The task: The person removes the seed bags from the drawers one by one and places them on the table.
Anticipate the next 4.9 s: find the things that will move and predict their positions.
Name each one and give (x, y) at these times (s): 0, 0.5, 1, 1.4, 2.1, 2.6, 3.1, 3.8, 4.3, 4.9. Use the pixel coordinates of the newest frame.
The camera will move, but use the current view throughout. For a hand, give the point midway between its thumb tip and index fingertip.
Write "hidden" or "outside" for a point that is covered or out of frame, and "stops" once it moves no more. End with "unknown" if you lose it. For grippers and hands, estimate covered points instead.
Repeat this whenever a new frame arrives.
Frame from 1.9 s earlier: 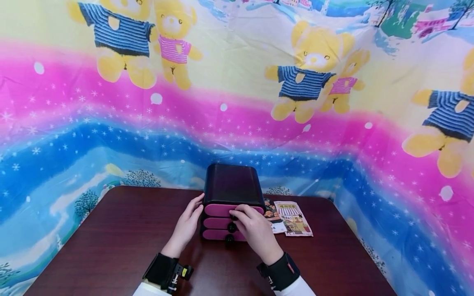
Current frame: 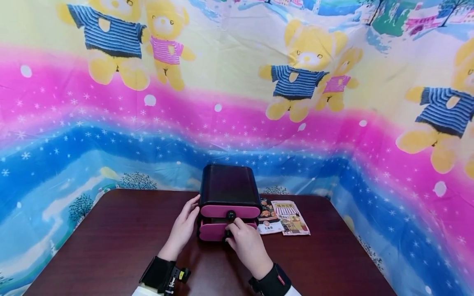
pink drawer with black knob: (224, 229) (227, 233) (228, 238) (228, 238) (228, 244) stops
right hand: (226, 236) (227, 247) (226, 258) (226, 258) (225, 271) (223, 277) (224, 271) (236, 242) (236, 249) (239, 242)

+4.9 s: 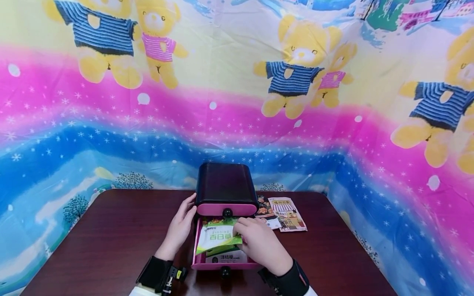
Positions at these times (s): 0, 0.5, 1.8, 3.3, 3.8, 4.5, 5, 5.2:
green and white seed bag: (219, 235) (228, 236) (313, 199) (312, 215) (313, 216) (312, 214) (310, 213) (304, 210)
right hand: (236, 240) (246, 226) (328, 195) (333, 226) (331, 228) (326, 227) (318, 218) (304, 210)

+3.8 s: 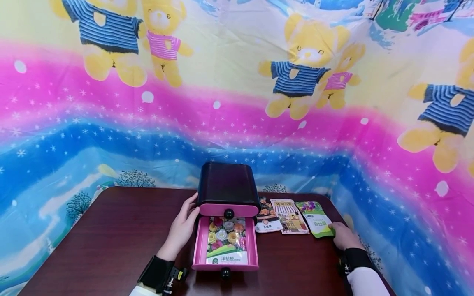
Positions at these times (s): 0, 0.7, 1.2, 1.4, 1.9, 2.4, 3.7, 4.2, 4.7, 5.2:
green and white seed bag: (315, 219) (315, 216) (313, 216) (307, 213) (318, 217) stops
seed bag with colorful roses: (227, 241) (227, 241) (227, 241) (227, 241) (227, 241) (227, 241) (223, 244) (222, 243) (237, 238) (282, 224)
right hand: (334, 232) (329, 230) (321, 221) (306, 213) (253, 237) (238, 250) (234, 253) (236, 248) (249, 235) (297, 226)

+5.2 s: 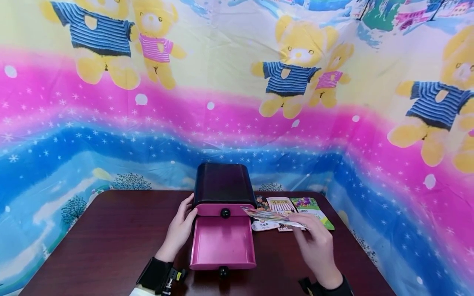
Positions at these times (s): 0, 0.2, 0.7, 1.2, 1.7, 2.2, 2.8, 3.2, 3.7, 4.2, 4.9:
seed bag with colorful roses: (273, 217) (284, 220) (288, 241) (277, 250) (276, 254) (276, 256) (276, 258) (276, 271) stops
right hand: (291, 222) (302, 225) (303, 243) (291, 258) (288, 265) (290, 271) (287, 277) (287, 260) (264, 264) (221, 281) (241, 264)

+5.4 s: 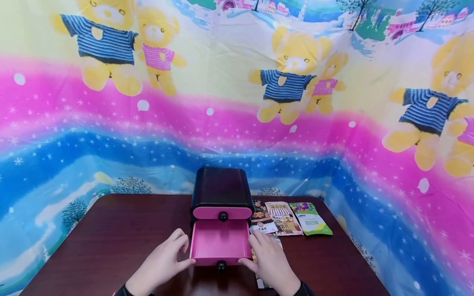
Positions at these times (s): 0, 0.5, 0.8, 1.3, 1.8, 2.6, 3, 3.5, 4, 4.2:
pink drawer with black knob: (221, 243) (221, 240) (221, 239) (221, 235) (221, 232) (221, 227) stops
left hand: (190, 259) (191, 246) (193, 236) (194, 227) (194, 218) stops
right hand: (243, 255) (246, 247) (247, 241) (248, 230) (247, 220) (247, 223) (229, 241) (220, 254) stops

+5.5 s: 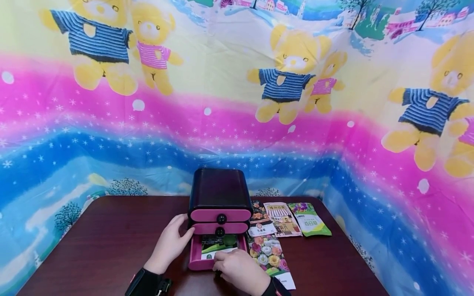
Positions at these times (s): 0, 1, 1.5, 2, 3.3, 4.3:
right hand: (215, 274) (215, 277) (223, 259) (232, 251) (229, 256) (237, 250)

